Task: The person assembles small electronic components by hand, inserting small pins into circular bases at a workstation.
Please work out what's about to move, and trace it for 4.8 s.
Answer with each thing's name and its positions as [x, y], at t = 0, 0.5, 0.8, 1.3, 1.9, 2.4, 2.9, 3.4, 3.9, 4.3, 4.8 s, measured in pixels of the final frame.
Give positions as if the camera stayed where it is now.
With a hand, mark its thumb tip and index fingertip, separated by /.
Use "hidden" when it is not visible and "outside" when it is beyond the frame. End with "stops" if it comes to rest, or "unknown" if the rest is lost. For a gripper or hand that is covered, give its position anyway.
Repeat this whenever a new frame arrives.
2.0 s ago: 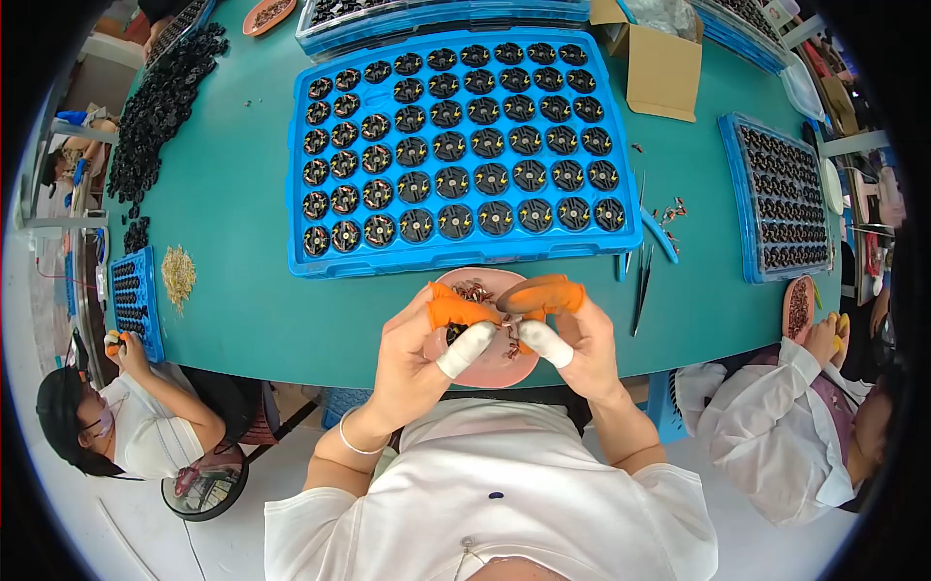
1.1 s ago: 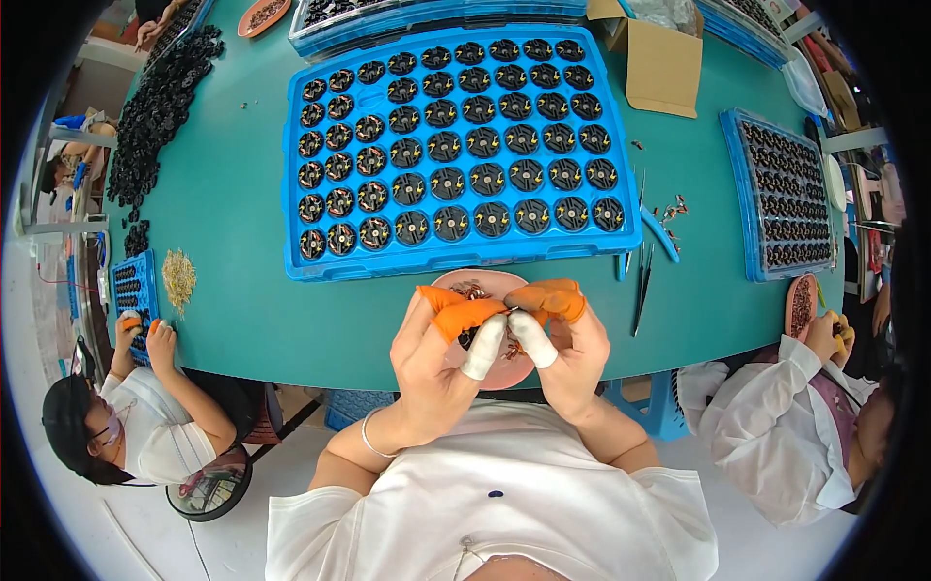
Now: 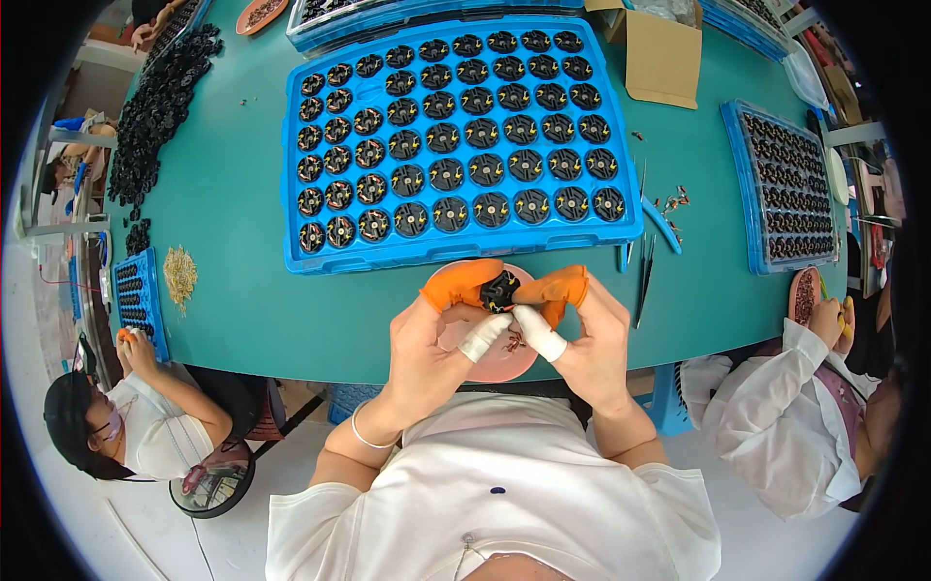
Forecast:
left hand: [501, 327]/[488, 271] [489, 306]/[476, 262] [496, 307]/[481, 263] [498, 309]/[482, 265] [501, 309]/[488, 263] [503, 316]/[493, 264] [503, 318]/[499, 271] [500, 308]/[494, 266] stops
right hand: [523, 315]/[529, 294] [526, 313]/[543, 294] [521, 309]/[536, 292] [524, 314]/[536, 297] [523, 318]/[531, 296] [526, 314]/[538, 288] [521, 320]/[537, 284] [515, 317]/[531, 281] [518, 310]/[535, 276] stops

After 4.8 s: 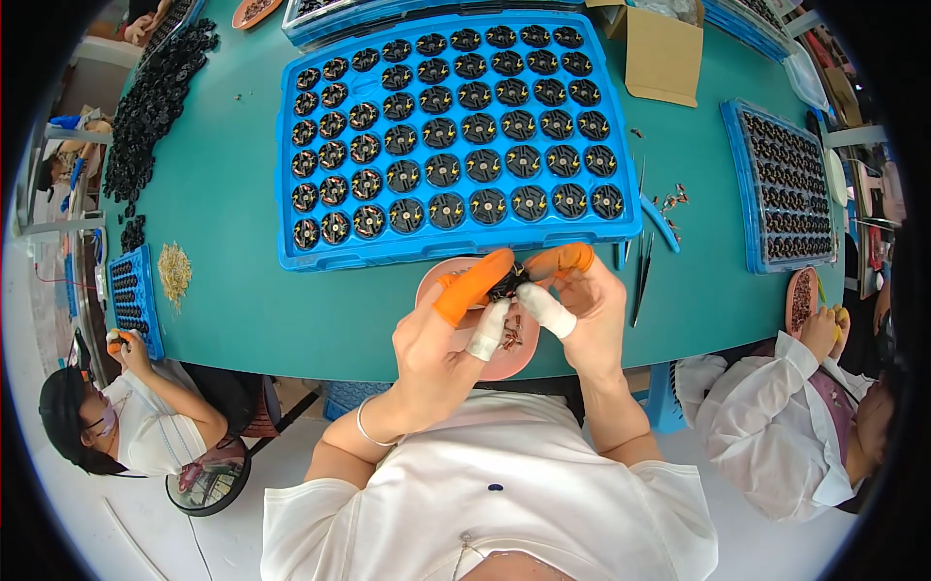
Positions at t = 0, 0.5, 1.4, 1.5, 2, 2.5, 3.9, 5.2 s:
black circular base: [508, 282] [508, 273] [440, 308] [452, 317] [477, 330] [467, 330] [500, 287] [495, 292]
left hand: [496, 308]/[491, 264] [491, 305]/[485, 252] [441, 286]/[442, 273] [453, 295]/[454, 282] [494, 320]/[493, 300] [491, 315]/[485, 301] [501, 322]/[483, 264] [493, 307]/[475, 262]
right hand: [521, 299]/[533, 267] [517, 296]/[536, 270] [511, 316]/[510, 302] [511, 322]/[512, 305] [516, 321]/[522, 296] [512, 316]/[518, 290] [519, 310]/[523, 289] [518, 311]/[534, 297]

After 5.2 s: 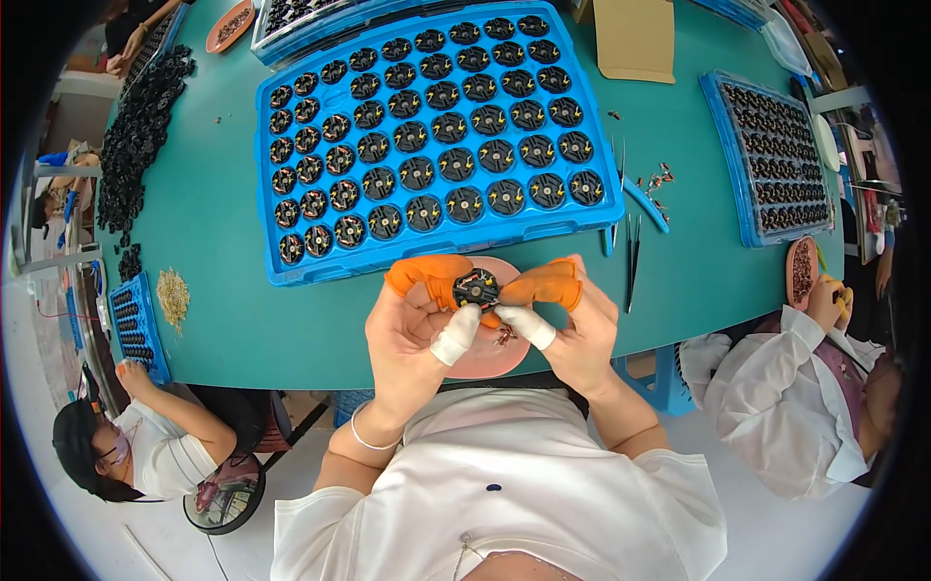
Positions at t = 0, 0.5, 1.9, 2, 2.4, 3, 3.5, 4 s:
black circular base: [477, 290] [485, 293] [481, 286] [482, 285] [479, 281] [493, 276] [307, 106] hidden
black circular base: [333, 71] [333, 71] [333, 71] [333, 71] [333, 71] [333, 71] [333, 71] [311, 78]
left hand: [475, 306]/[454, 262] [477, 317]/[464, 265] [478, 310]/[468, 262] [479, 314]/[469, 266] [481, 310]/[468, 258] [491, 311]/[478, 260] [319, 113]/[320, 76] [311, 101]/[313, 70]
right hand: [504, 307]/[518, 292] [502, 322]/[515, 278] [494, 310]/[507, 275] [493, 309]/[506, 274] [509, 303]/[510, 265] [507, 295]/[526, 249] [502, 298]/[511, 263] [501, 312]/[504, 285]

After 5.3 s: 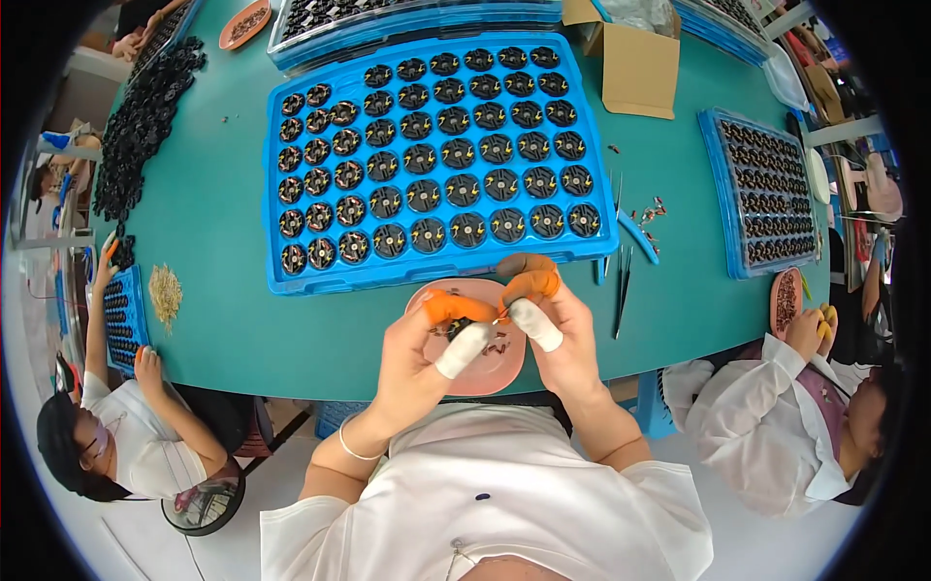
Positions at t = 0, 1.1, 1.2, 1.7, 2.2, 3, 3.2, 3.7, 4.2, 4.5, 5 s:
black circular base: [458, 330] [467, 331] [469, 333] [462, 328] [475, 320] [484, 304] [483, 308] [485, 310] [485, 315] [484, 313] [470, 299]
small copper contact pin: [500, 317] [492, 314] [491, 310] [498, 310] [500, 295] [495, 316] [494, 320] [496, 321] [497, 323] [493, 322] [491, 309]
left hand: [473, 328]/[478, 313] [483, 317]/[480, 306] [483, 319]/[481, 308] [486, 326]/[483, 308] [493, 323]/[486, 290] [484, 332]/[476, 283] [486, 335]/[477, 286] [489, 339]/[479, 289] [486, 345]/[479, 293] [483, 341]/[478, 291] [470, 317]/[462, 272]
right hand: [514, 309]/[506, 297] [495, 325]/[503, 300] [495, 327]/[504, 304] [495, 328]/[505, 304] [514, 300]/[518, 282] [504, 326]/[507, 303] [505, 330]/[508, 308] [507, 332]/[511, 309] [506, 331]/[507, 310] [504, 329]/[508, 304] [498, 320]/[510, 300]

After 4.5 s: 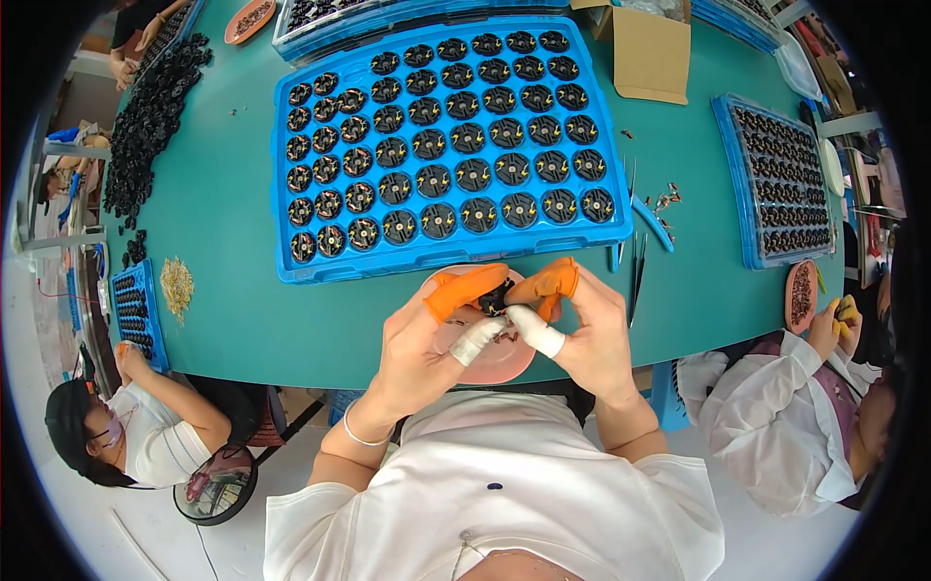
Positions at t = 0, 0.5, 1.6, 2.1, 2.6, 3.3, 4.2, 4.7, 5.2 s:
black circular base: [495, 299] [482, 284] [473, 287] [485, 299] [487, 302] [486, 291] [473, 277] [477, 283] [424, 290]
left hand: [495, 329]/[490, 278] [481, 304]/[474, 258] [472, 306]/[460, 254] [487, 322]/[475, 255] [487, 322]/[480, 275] [486, 314]/[475, 269] [470, 305]/[455, 253] [476, 313]/[461, 264] [421, 298]/[420, 262]
right hand: [517, 317]/[520, 291] [510, 307]/[522, 287] [501, 314]/[511, 292] [502, 334]/[519, 286] [505, 327]/[520, 288] [504, 316]/[520, 276] [500, 294]/[505, 263] [494, 303]/[505, 265] [493, 328]/[498, 300]

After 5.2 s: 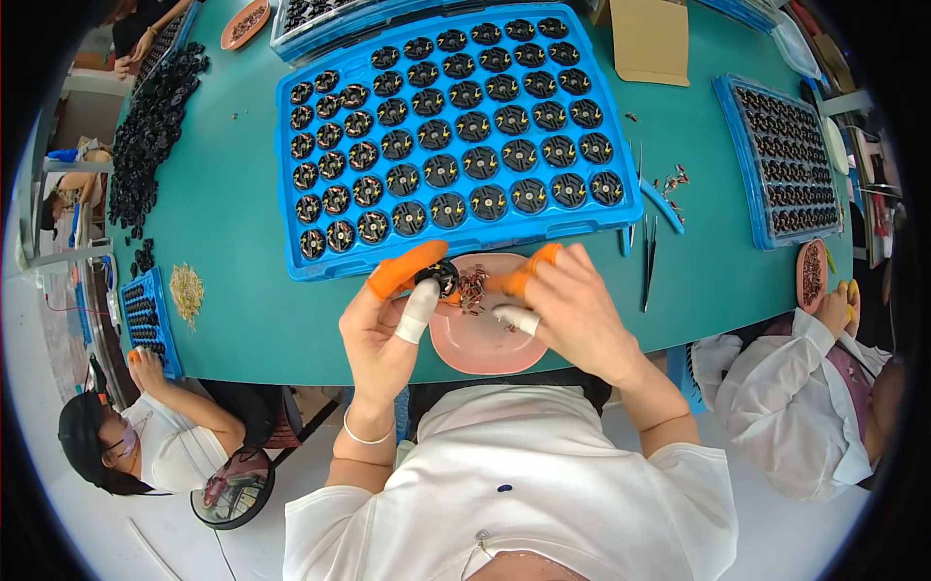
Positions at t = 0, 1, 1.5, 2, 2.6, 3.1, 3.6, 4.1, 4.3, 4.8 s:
black circular base: [438, 279] [476, 333] [472, 327] [469, 327] [463, 322] [489, 283] [483, 268] [483, 265] [481, 265] [471, 261]
small copper contact pin: hidden [501, 298] [496, 287] [501, 283] [495, 282] [501, 258] [499, 274] hidden hidden hidden
left hand: [435, 288]/[433, 251] [487, 303]/[485, 282] [479, 301]/[476, 282] [477, 297]/[475, 278] [480, 298]/[476, 288] [484, 291]/[474, 251] [497, 297]/[462, 239] [489, 300]/[460, 243] [488, 302]/[462, 249] [478, 293]/[448, 243]
right hand: [508, 316]/[512, 287] [504, 310]/[500, 282] [502, 302]/[501, 270] [514, 285]/[515, 260] [500, 302]/[505, 274] [519, 265]/[524, 248] [512, 281]/[514, 260] [508, 283]/[510, 261] stops

